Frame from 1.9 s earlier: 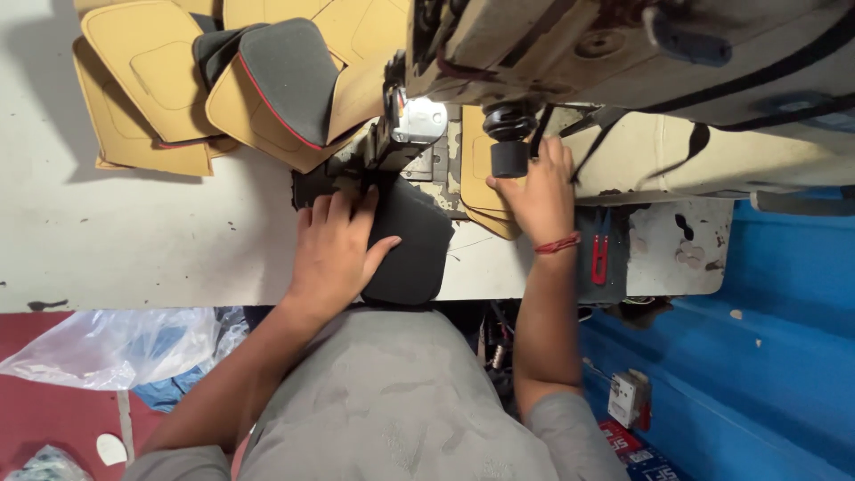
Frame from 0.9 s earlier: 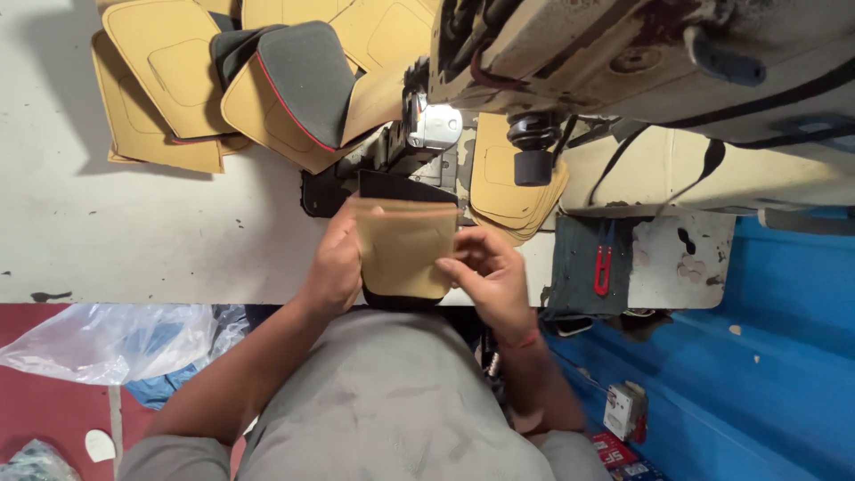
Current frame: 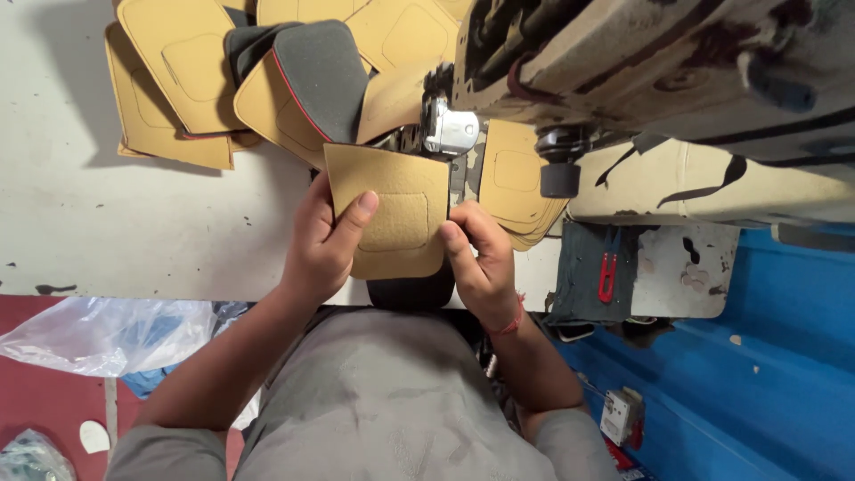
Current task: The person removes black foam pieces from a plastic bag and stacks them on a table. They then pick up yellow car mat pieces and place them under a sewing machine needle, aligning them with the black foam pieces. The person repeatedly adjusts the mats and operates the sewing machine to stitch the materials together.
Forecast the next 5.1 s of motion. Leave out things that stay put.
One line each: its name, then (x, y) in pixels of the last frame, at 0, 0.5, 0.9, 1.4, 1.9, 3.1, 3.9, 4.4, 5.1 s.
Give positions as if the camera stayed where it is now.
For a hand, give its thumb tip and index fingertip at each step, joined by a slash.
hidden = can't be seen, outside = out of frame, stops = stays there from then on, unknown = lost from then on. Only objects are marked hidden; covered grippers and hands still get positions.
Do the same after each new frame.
yellow mat piece: (389, 214) (379, 171) (376, 159) (379, 152) (374, 147) (357, 76) (342, 127) (344, 126) (348, 94)
black foam piece: hidden hidden hidden hidden hidden hidden (346, 144) (344, 140) (347, 109)
grey sewing machine lever: (815, 237) (815, 237) (771, 232) (830, 222) stops
left hand: (368, 198)/(374, 174) (356, 145)/(360, 120) (354, 129)/(359, 101) (359, 174)/(358, 125) (361, 188)/(370, 180) (369, 111)/(377, 110) (373, 161)/(380, 158) (409, 151)/(402, 150) (369, 126)/(372, 120)
right hand: (446, 228)/(445, 225) (505, 211)/(503, 205) (719, 224)/(768, 213) (431, 232)/(420, 215) (420, 226)/(406, 229) (418, 177)/(400, 183) (407, 241)/(402, 242) stops

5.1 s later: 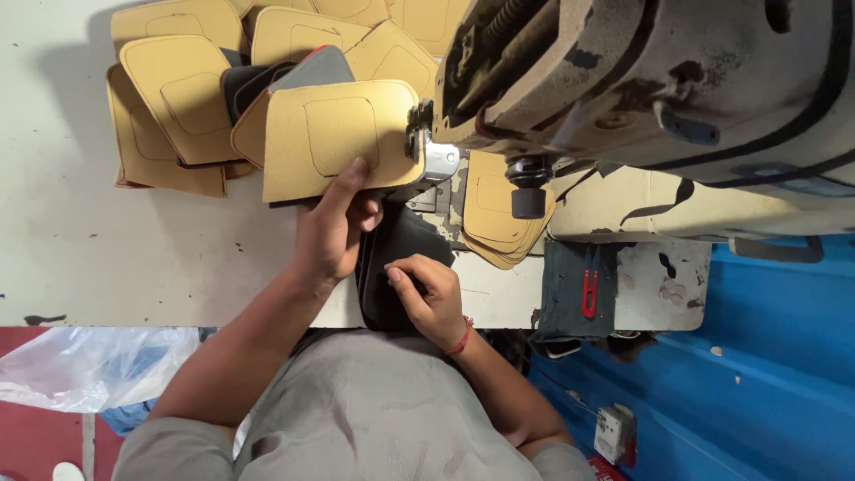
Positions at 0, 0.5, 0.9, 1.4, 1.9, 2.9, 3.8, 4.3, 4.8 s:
yellow mat piece: (341, 139) (349, 170) (356, 189) (359, 181) (365, 189) (369, 109) (363, 63) hidden hidden
yellow mat piece: (497, 200) (497, 200) (497, 200) (497, 200) (497, 200) (497, 200) (497, 200) (513, 195) (514, 194)
black foam piece: (405, 267) (405, 267) (405, 267) (405, 267) (405, 267) (405, 267) (405, 267) (421, 271) (435, 288)
left hand: (360, 167)/(363, 161) (366, 185)/(394, 194) (391, 227)/(422, 244) (346, 188)/(321, 146) (354, 214)/(327, 181) (378, 150)/(355, 105) (380, 115)/(336, 57) (399, 273)/(369, 216) (405, 284)/(380, 240)
right hand: (394, 271)/(391, 271) (398, 279)/(406, 278) (400, 288)/(403, 276) (392, 265)/(386, 251) (401, 267)/(393, 268) (477, 221)/(473, 216) (617, 223)/(636, 215) (490, 209)/(533, 187) (506, 206)/(521, 178)

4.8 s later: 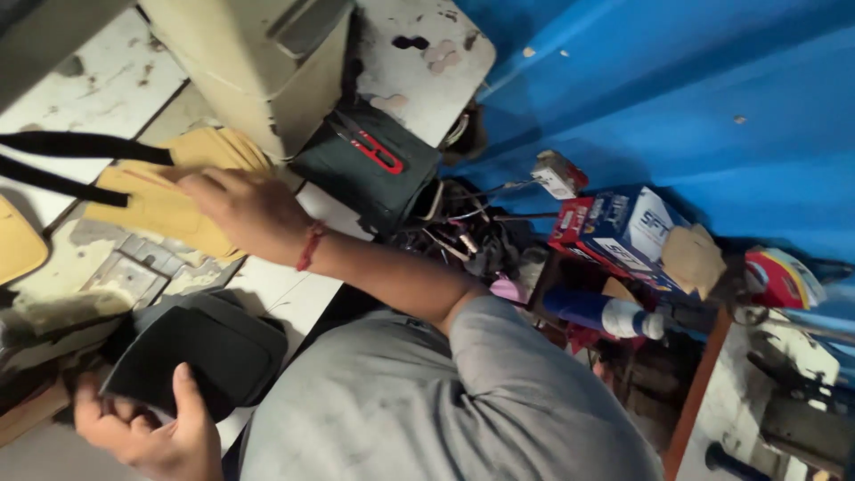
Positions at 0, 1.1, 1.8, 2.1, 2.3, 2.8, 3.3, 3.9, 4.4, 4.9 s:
yellow mat piece: (174, 200) (215, 215) (167, 366) (173, 366) (172, 368) (104, 374) (75, 364) (70, 348) (77, 339) (228, 211)
black foam piece: (184, 363) (132, 366) (130, 377) (142, 382) (138, 387) hidden hidden hidden hidden hidden
left hand: (187, 369)/(113, 371) (130, 367)/(120, 345) (88, 402)/(104, 358) (115, 392)/(115, 357) (108, 395)/(110, 361) (9, 411)/(2, 379) outside outside outside (153, 247)/(112, 218)
right hand: (213, 200)/(182, 170) (251, 201)/(225, 188) (215, 341)/(207, 318) (215, 347)/(210, 325) (216, 348)/(212, 328) (124, 357)/(143, 356) (213, 208)/(212, 175) outside outside (201, 248)/(186, 211)

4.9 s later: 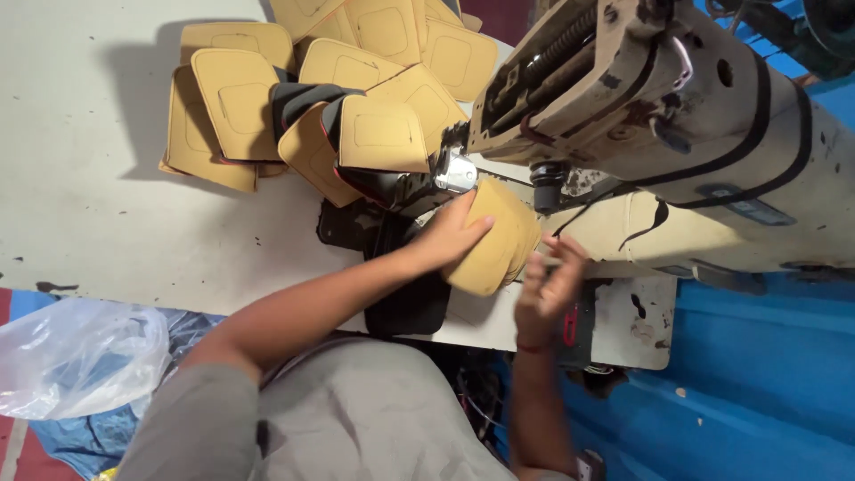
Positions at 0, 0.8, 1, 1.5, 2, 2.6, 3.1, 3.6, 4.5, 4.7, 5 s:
silver bobbin cover plate: (460, 174) (457, 171) (462, 172) (468, 168) (465, 170) (483, 214) (495, 241) stops
small metal bobbin: hidden hidden hidden hidden (450, 170) (450, 170) hidden hidden (516, 315) (528, 306) hidden
left hand: (489, 223)/(480, 189) (348, 260)/(350, 252) (346, 258)/(348, 250) (349, 257)/(351, 248) (351, 259)/(353, 250) (445, 193)/(443, 179) (470, 186)/(475, 167) (476, 213)/(480, 190) (524, 293)/(534, 306) (529, 286)/(538, 305) (545, 296)/(536, 306)
right hand: (542, 261)/(559, 243) (471, 167)/(475, 184) (473, 173)/(488, 199) (492, 186)/(492, 163) (486, 169)/(478, 171) (493, 159)/(478, 166) (510, 240)/(512, 247) (631, 257)/(644, 247) (549, 315)/(564, 300) (546, 314)/(573, 293) (603, 301)/(611, 293)

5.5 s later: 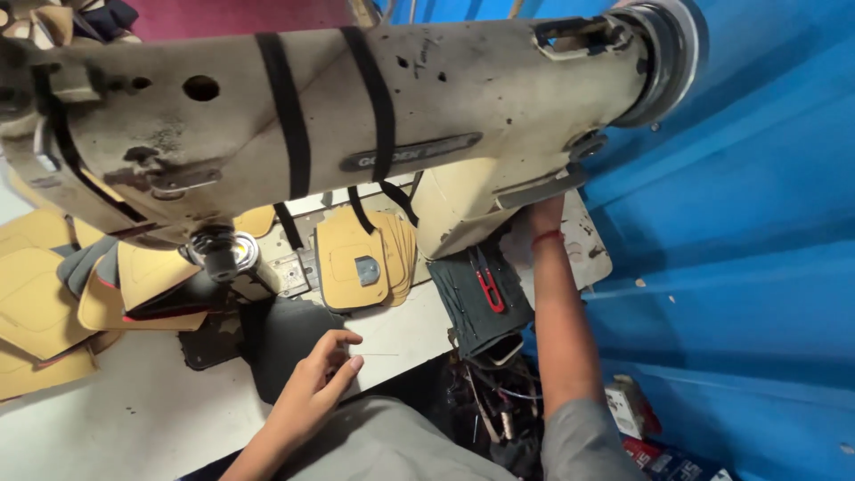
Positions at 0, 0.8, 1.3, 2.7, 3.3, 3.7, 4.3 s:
left hand: (362, 362)/(360, 346) (364, 363)/(367, 357) (365, 456)/(377, 449) (329, 468)/(346, 452) (310, 443)/(318, 422) (290, 421)/(290, 409) (157, 419)/(163, 407)
right hand: (534, 175)/(535, 166) (510, 194)/(518, 179) (563, 203)/(543, 190) (528, 188)/(530, 165) (535, 168)/(542, 147) (553, 157)/(544, 139) (542, 188)/(550, 175)

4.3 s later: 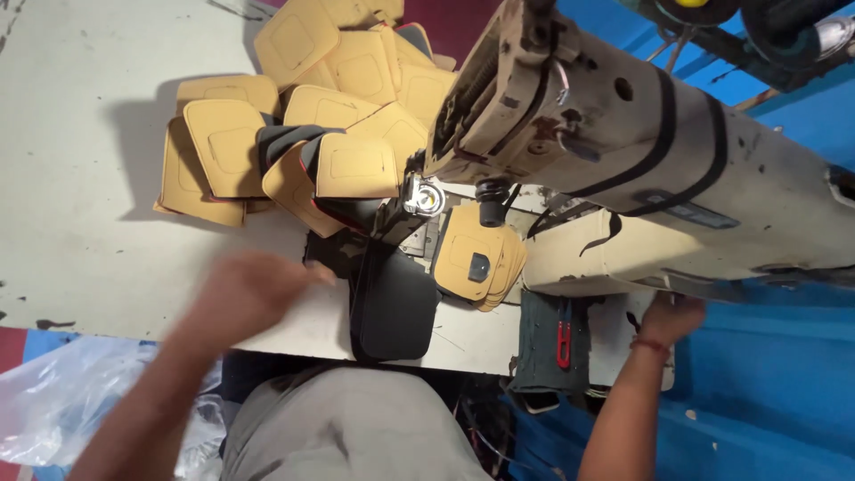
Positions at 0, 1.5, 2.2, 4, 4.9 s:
left hand: (313, 294)/(322, 288) (411, 302)/(416, 304) (401, 210)/(364, 233) (431, 206)/(411, 156) (389, 208)/(388, 203)
right hand: (663, 279)/(677, 273) (458, 229)/(447, 238) (403, 237)/(408, 241) (813, 274)/(823, 255) (765, 295)/(778, 266)

